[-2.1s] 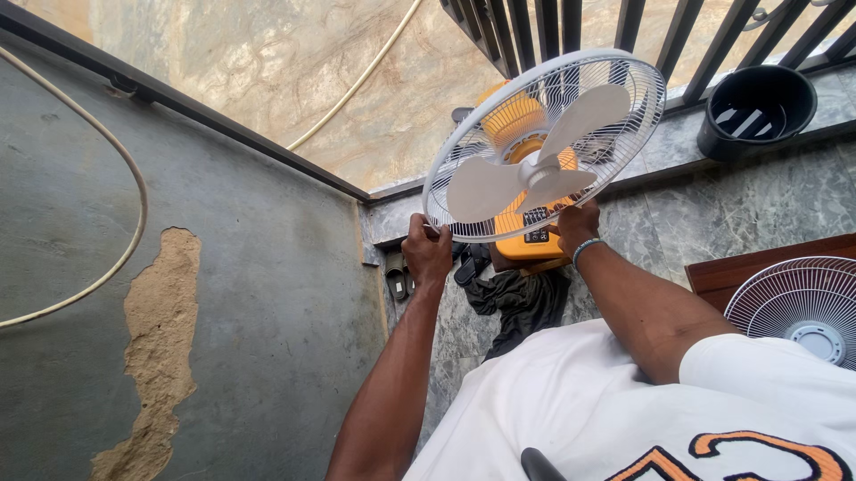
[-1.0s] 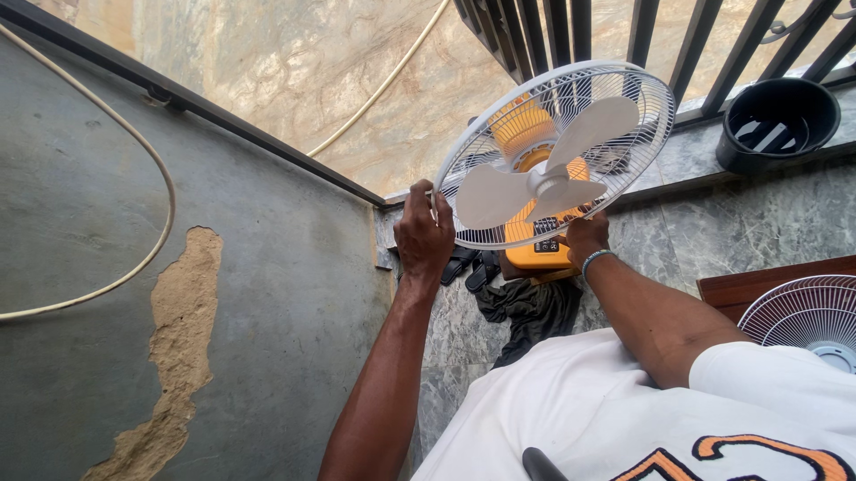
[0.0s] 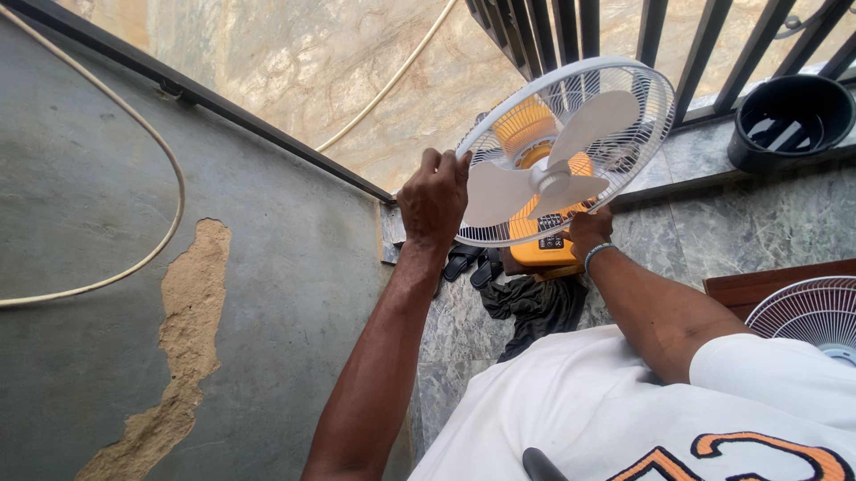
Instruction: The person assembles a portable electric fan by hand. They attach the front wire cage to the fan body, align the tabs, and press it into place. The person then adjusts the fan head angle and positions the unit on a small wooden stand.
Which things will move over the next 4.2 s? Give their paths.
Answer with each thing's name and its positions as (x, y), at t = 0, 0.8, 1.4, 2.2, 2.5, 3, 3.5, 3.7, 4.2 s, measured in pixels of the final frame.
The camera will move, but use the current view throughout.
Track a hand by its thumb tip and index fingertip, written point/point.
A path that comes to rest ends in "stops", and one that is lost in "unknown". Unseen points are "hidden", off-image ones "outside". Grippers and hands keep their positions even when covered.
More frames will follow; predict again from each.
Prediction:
orange fan with white blades and rear cage: (551, 172) (554, 176) (554, 174) (566, 177) (570, 178) (567, 179) (559, 180) stops
left hand: (470, 157)/(452, 159) (503, 139)/(489, 122) (520, 131)/(521, 98) (552, 107)/(558, 80) (576, 102)/(597, 59) (578, 92)/(578, 73) (589, 77)/(579, 76) (622, 90)/(595, 80) (607, 80)/(601, 74)
right hand: (580, 212)/(583, 200) (581, 214)/(586, 202) (580, 212)/(585, 202) (581, 212)/(584, 202) (581, 213)/(586, 201) (575, 213)/(600, 196) stops

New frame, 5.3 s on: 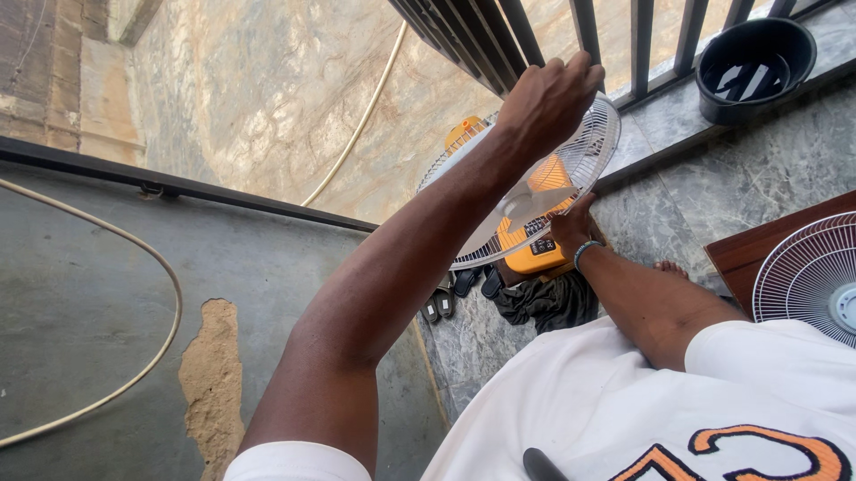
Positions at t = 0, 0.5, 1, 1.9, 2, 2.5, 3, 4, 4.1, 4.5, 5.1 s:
orange fan with white blades and rear cage: (524, 195) (525, 199) (532, 197) (530, 201) (531, 203) (526, 188) (532, 179) (525, 190) stops
left hand: (583, 90)/(577, 79) (584, 87)/(566, 97) (587, 98)/(571, 94) (593, 94)/(576, 92) (579, 85)/(563, 87) (523, 101)/(509, 109) (515, 93)/(507, 97) (512, 94)/(507, 103) (514, 96)/(508, 102) stops
right hand: (553, 217)/(576, 193) (557, 208)/(564, 195) (595, 140)/(599, 131) (599, 140)/(598, 119) (594, 139)/(591, 115) (603, 137)/(609, 113) (620, 146)/(620, 120) (622, 109)/(633, 92) (621, 107)/(633, 92) (615, 105)/(630, 99) (626, 126)/(637, 105)

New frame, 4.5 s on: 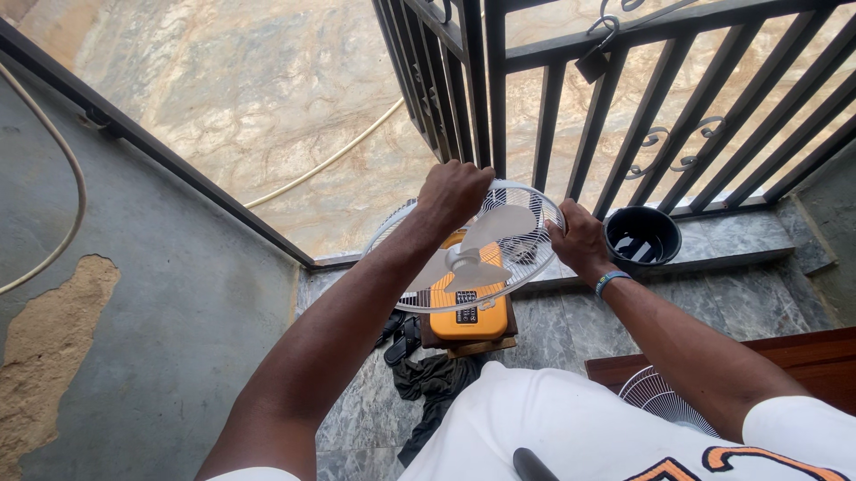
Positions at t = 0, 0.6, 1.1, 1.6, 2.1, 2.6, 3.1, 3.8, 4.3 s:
orange fan with white blades and rear cage: (463, 259) (465, 258) (471, 255) (479, 255) (481, 255) (481, 256) (476, 252) (472, 254) (452, 250)
left hand: (484, 188)/(480, 184) (484, 183)/(477, 187) (492, 184)/(486, 184) (494, 181)/(488, 184) (498, 184)/(490, 186) (497, 184)/(489, 186) (497, 184)/(490, 188) (465, 215)/(458, 184) (421, 343)/(425, 352)
right hand: (548, 220)/(559, 220) (550, 241)/(561, 228) (551, 239)/(561, 239) (547, 249)/(562, 240) (545, 246)/(561, 239) (556, 258)/(556, 253) (548, 213)/(561, 176) (510, 191)/(494, 182) (489, 188)/(485, 182)

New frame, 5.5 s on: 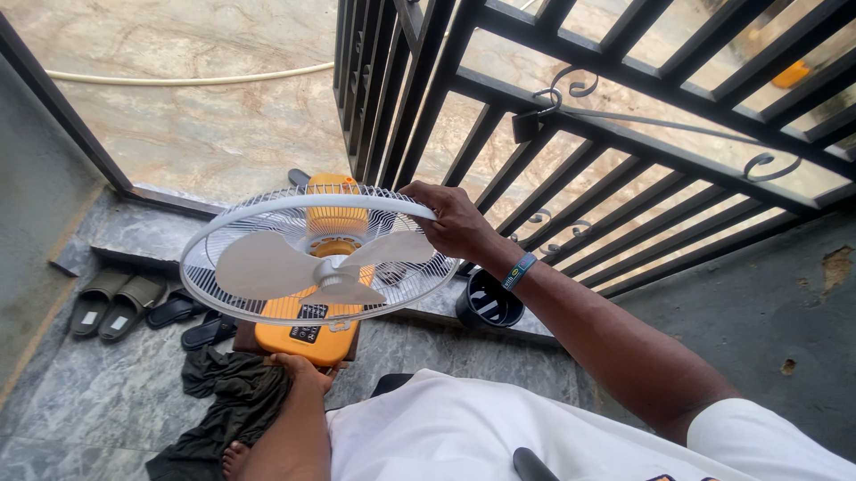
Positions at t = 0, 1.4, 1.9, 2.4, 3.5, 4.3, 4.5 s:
orange fan with white blades and rear cage: (329, 269) (359, 271) (364, 278) (370, 278) (349, 283) stops
left hand: (271, 355)/(300, 343) (239, 284)/(234, 283) (248, 295)/(235, 296) (242, 273)/(229, 266) (290, 228)/(288, 221) (341, 225)/(338, 219) (344, 225)/(342, 216)
right hand: (407, 213)/(393, 203) (420, 228)/(417, 216) (424, 226)/(422, 218) (428, 229)/(424, 218) (384, 224)/(386, 206) (371, 231)/(375, 215) (389, 232)/(394, 216)

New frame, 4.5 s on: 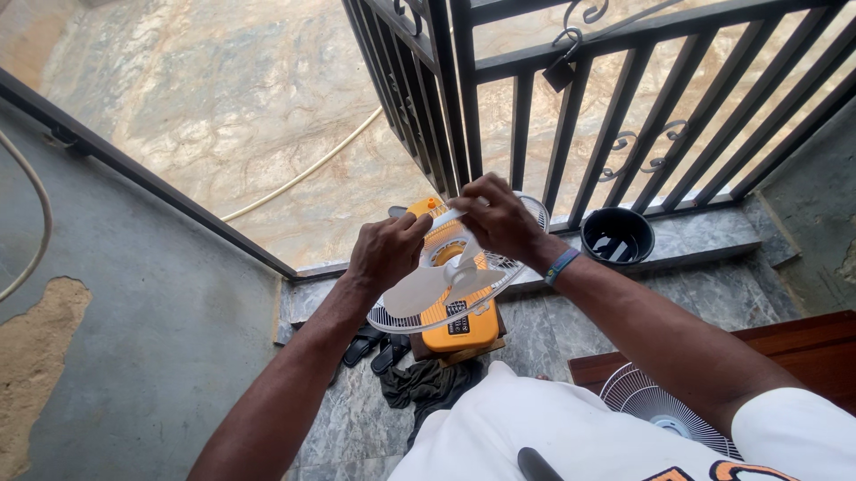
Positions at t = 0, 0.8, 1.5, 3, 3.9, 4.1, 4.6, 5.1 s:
orange fan with white blades and rear cage: (452, 275) (473, 271) stops
left hand: (425, 233)/(420, 228) (486, 215)/(477, 199) (504, 207)/(492, 193) (503, 205)/(507, 189) stops
right hand: (458, 220)/(455, 206) (521, 211)/(513, 194) (537, 209)/(523, 184) (531, 201)/(536, 196) (554, 229)/(557, 213) (549, 227)/(553, 213) (542, 245)/(548, 228) (538, 260)/(544, 244)

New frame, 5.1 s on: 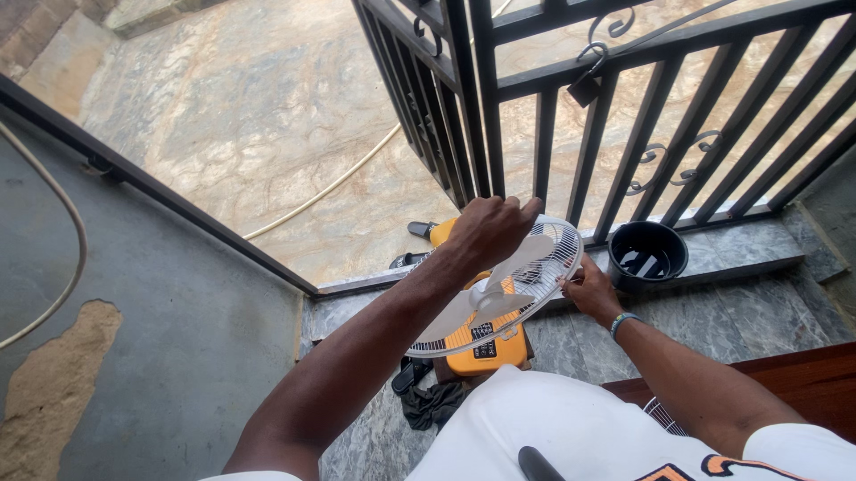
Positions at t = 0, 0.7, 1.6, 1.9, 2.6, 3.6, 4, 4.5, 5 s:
orange fan with white blades and rear cage: (488, 295) (485, 293) (481, 291) (482, 295) (484, 302) (507, 294) (499, 301) stops
white front wire fan cage: (663, 416) (663, 416) (663, 416) (663, 416) (663, 416) outside outside (790, 461) (825, 370)
left hand: (525, 226)/(522, 213) (516, 222)/(515, 211) (449, 260)/(451, 227) (451, 264)/(450, 232) (438, 265)/(431, 253) (439, 263)/(427, 244) (439, 271)/(427, 251) (438, 282)/(424, 259) (438, 283)/(416, 264)
right hand: (561, 280)/(566, 264) (546, 295)/(550, 282) (535, 298)/(535, 287) (533, 302)/(535, 293) (603, 361)/(614, 351) outside outside (807, 419)/(840, 405) outside

